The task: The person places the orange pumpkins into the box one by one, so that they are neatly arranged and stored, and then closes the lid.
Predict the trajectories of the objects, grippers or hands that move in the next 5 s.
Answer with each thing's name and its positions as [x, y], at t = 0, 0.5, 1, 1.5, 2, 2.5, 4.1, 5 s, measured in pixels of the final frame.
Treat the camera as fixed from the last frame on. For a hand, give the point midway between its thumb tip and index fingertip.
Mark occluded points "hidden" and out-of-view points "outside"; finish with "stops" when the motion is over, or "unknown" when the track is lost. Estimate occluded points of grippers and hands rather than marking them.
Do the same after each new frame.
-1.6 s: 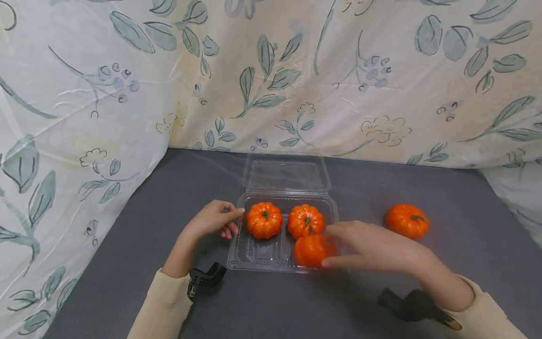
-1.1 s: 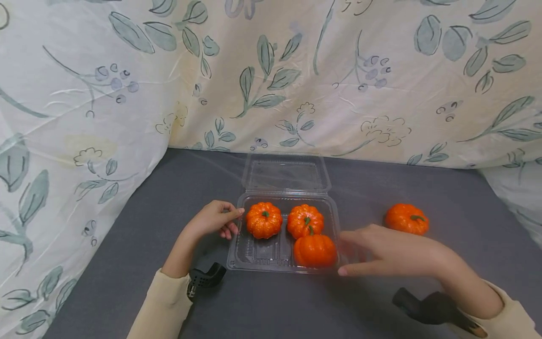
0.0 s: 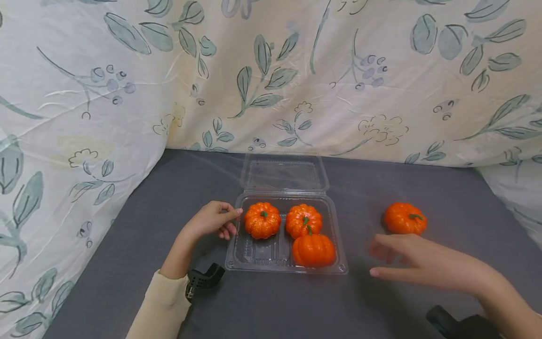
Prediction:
right hand: [374, 267] [384, 260] [385, 250] [399, 229] [407, 220] [405, 215] [397, 216] [405, 216]

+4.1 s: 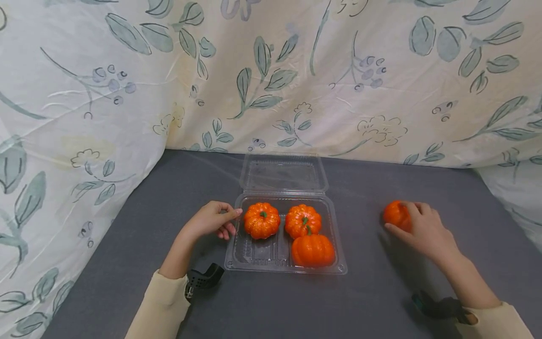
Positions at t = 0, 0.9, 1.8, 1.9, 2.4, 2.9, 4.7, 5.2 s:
small orange pumpkin: [403, 218] [405, 215] [400, 227] [399, 230] [401, 237] [402, 239] [295, 235] [278, 237]
right hand: [396, 217] [404, 216] [396, 224] [395, 227] [397, 232] [397, 235] [289, 237] [272, 239]

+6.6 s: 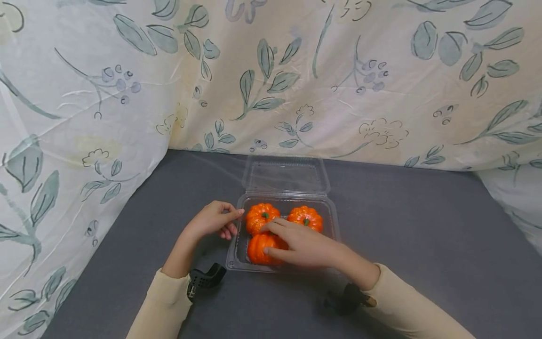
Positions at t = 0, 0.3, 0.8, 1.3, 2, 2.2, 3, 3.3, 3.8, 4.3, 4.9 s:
left hand: [243, 217] [243, 217] [244, 217] [243, 216] [243, 217] [240, 212] [240, 183] [246, 182] [248, 174] [248, 166] [245, 181]
right hand: [264, 244] [263, 245] [262, 243] [256, 241] [264, 238] [284, 217] [333, 179] [330, 179] [333, 176] [337, 170] [343, 185]

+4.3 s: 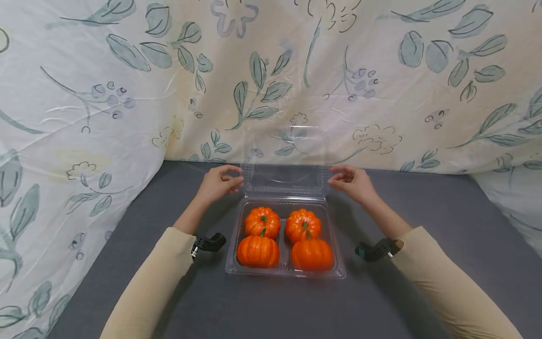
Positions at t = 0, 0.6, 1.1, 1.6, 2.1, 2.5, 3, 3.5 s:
clear plastic box with hinged lid: [285, 215] [285, 220] [287, 235] stops
left hand: [244, 175] [241, 190] [237, 217] [235, 240] [235, 258] [234, 271] stops
right hand: [332, 177] [339, 192] [346, 222] [346, 250] [344, 257] [344, 259] [340, 274] [341, 280]

